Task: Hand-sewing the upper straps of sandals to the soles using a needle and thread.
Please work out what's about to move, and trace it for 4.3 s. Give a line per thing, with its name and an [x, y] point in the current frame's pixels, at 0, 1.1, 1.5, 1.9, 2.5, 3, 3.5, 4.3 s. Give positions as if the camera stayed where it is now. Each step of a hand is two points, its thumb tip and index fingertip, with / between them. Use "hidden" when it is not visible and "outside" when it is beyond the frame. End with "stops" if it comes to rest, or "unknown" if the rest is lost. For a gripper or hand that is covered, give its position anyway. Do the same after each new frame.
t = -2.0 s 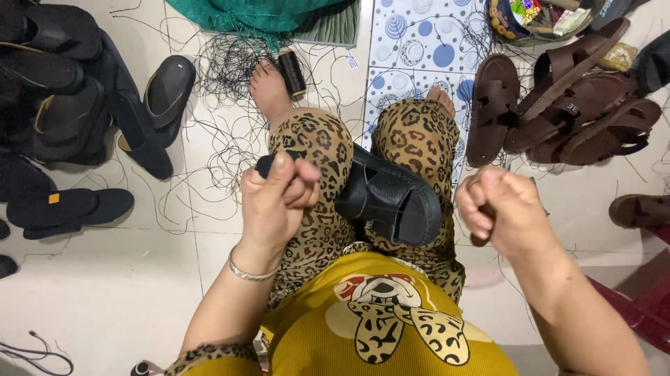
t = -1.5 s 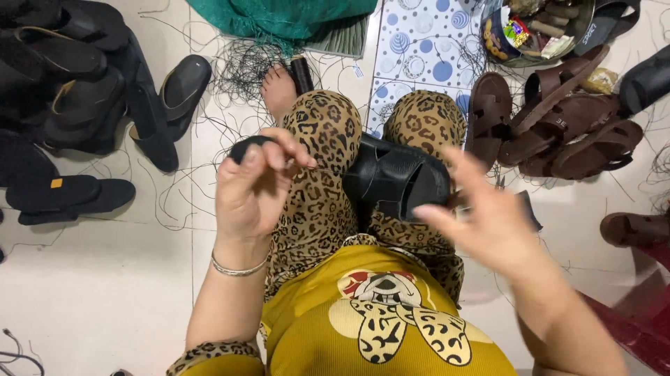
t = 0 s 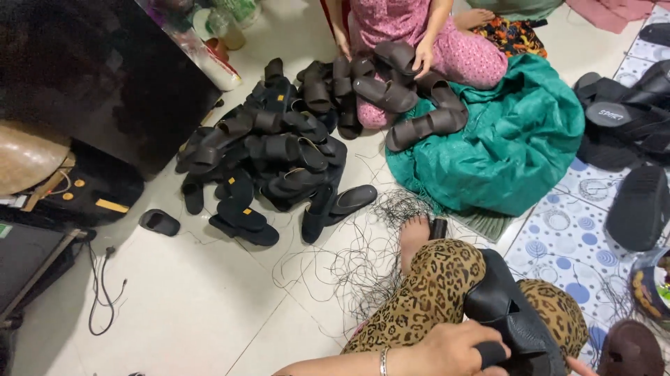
black leather sandal: [513, 319] [515, 320] [515, 320] [516, 311] [512, 300] [520, 299] [517, 301] [516, 305]
black stitching thread: hidden hidden [505, 350] hidden hidden hidden outside hidden
left hand: [501, 369]/[507, 348] [417, 274]/[406, 265] [496, 356]/[493, 316] outside/[545, 341] outside/[544, 345] outside [521, 362]/[543, 338] [519, 339]/[534, 335]

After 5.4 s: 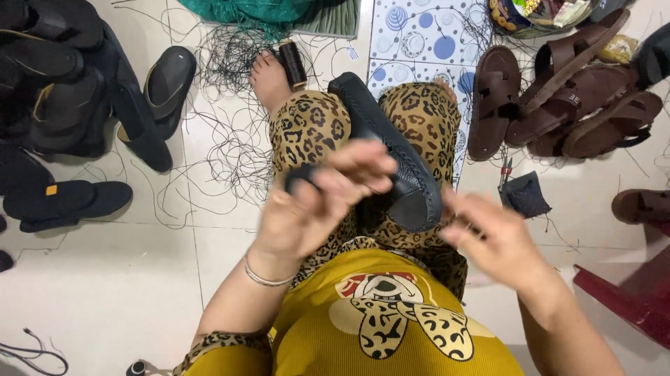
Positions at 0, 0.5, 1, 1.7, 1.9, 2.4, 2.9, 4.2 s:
black leather sandal: [389, 148] [389, 148] [389, 148] [389, 148] [384, 144] [380, 139] [385, 151] [385, 151]
wooden-handled sewing awl: hidden [507, 222] [522, 226] [480, 216] [481, 219] [453, 215] [447, 217] hidden
left hand: [300, 191]/[344, 187] [275, 135]/[299, 153] [375, 188]/[382, 159] [351, 181]/[337, 150] [428, 239]/[382, 217] [433, 231]/[388, 217] [399, 227]/[405, 223] [369, 241]/[346, 252]
right hand: [454, 226]/[448, 207] [528, 174]/[517, 198] [551, 185]/[538, 208] [482, 236]/[451, 212] [488, 237]/[451, 211] [452, 228]/[460, 206] [445, 222]/[446, 206] [647, 142]/[643, 148]

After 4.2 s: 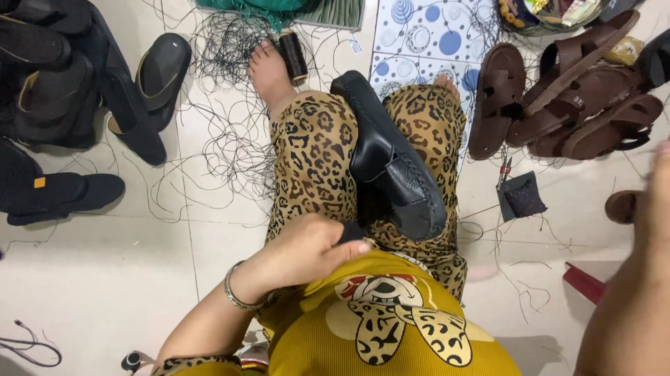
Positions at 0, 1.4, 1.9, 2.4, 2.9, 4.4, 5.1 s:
black leather sandal: [393, 156] [393, 156] [380, 140] [379, 149] [381, 151] [381, 171] [381, 171]
wooden-handled sewing awl: hidden [484, 215] [453, 220] [447, 220] [536, 237] hidden hidden
black stitching thread: hidden [375, 209] [392, 213] [412, 217] [474, 226] [491, 240] [371, 218]
left hand: [369, 246]/[346, 256] [349, 172]/[333, 156] [434, 240]/[386, 225] [413, 270]/[416, 260] [408, 217]/[418, 181] [358, 255]/[323, 265] [337, 192]/[357, 194]
right hand: [650, 148]/[645, 153] [491, 240]/[451, 209] [464, 238]/[453, 215] [454, 233]/[449, 211] [532, 244]/[506, 209] unknown

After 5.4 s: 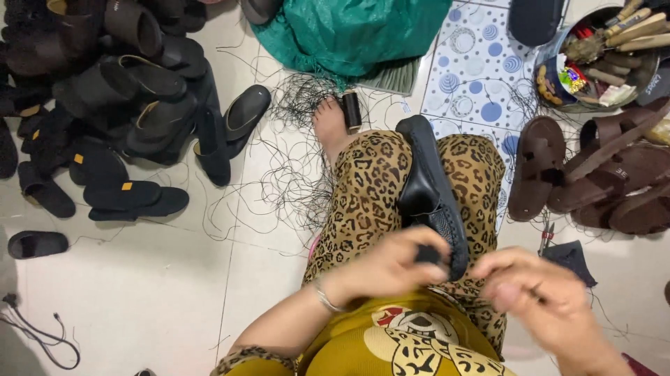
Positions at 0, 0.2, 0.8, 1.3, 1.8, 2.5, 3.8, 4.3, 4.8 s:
black leather sandal: [430, 194] [430, 194] [433, 191] [428, 186] [431, 193] [432, 191] [424, 209] stops
wooden-handled sewing awl: hidden [561, 268] [501, 273] [492, 266] [465, 268] hidden [658, 314] [445, 302] [442, 290]
black stitching thread: [423, 246] [427, 249] [441, 260] hidden hidden hidden hidden hidden hidden
left hand: [438, 275]/[436, 271] [307, 205]/[305, 219] [446, 283]/[438, 223] [454, 283]/[448, 221] [426, 273]/[430, 271] [440, 253]/[436, 227] [264, 207]/[248, 192] [418, 300]/[377, 308] [416, 300]/[387, 297]
right hand: [501, 286]/[487, 292] [556, 250]/[568, 212] [501, 295]/[473, 266] [500, 290]/[472, 264] [473, 280]/[469, 261] [556, 317]/[521, 267] outside [445, 312]/[433, 287] [448, 303]/[418, 287]

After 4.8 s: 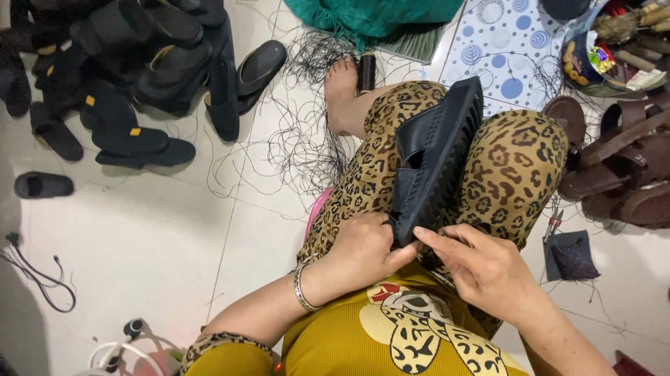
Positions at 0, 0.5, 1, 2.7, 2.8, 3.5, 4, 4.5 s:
black leather sandal: [435, 161] [437, 164] [440, 160] [432, 156] [436, 158] [458, 155] [465, 136] [326, 131]
wooden-handled sewing awl: [445, 236] [434, 242] [446, 249] hidden [569, 296] hidden hidden hidden
red-handled thread snips: [554, 222] [554, 222] [554, 222] [554, 222] [554, 222] [554, 222] [558, 220] [530, 221]
left hand: [417, 247]/[387, 246] [419, 258]/[399, 244] [364, 263]/[371, 257] [428, 239]/[415, 171] [431, 240]/[418, 174] [451, 246]/[476, 220] [473, 234]/[467, 226] [398, 173]/[393, 169]
right hand: [450, 251]/[421, 230] [429, 250]/[435, 229] [430, 255]/[442, 229] [630, 367]/[666, 313] [600, 268]/[563, 277] [540, 287]/[518, 311] [539, 219]/[539, 217] [525, 224]/[533, 227]

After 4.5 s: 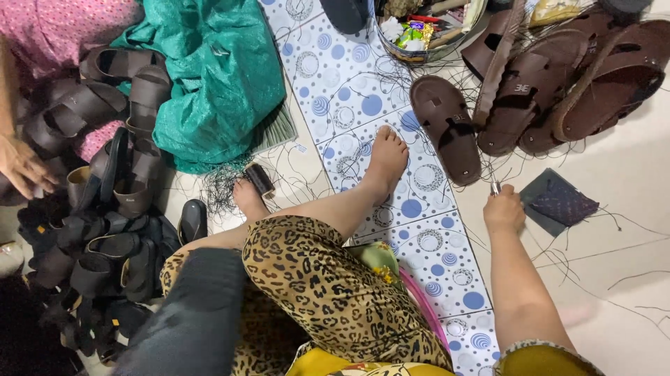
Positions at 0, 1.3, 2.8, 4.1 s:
black leather sandal: [194, 313] outside [282, 369] [279, 365]
red-handled thread snips: [495, 189] [470, 263] hidden outside
left hand: [293, 281]/[293, 275] [220, 354]/[238, 362] outside/[247, 358] outside
right hand: [492, 196]/[504, 193] [462, 262]/[475, 248] [347, 344]/[347, 330] outside/[269, 375]

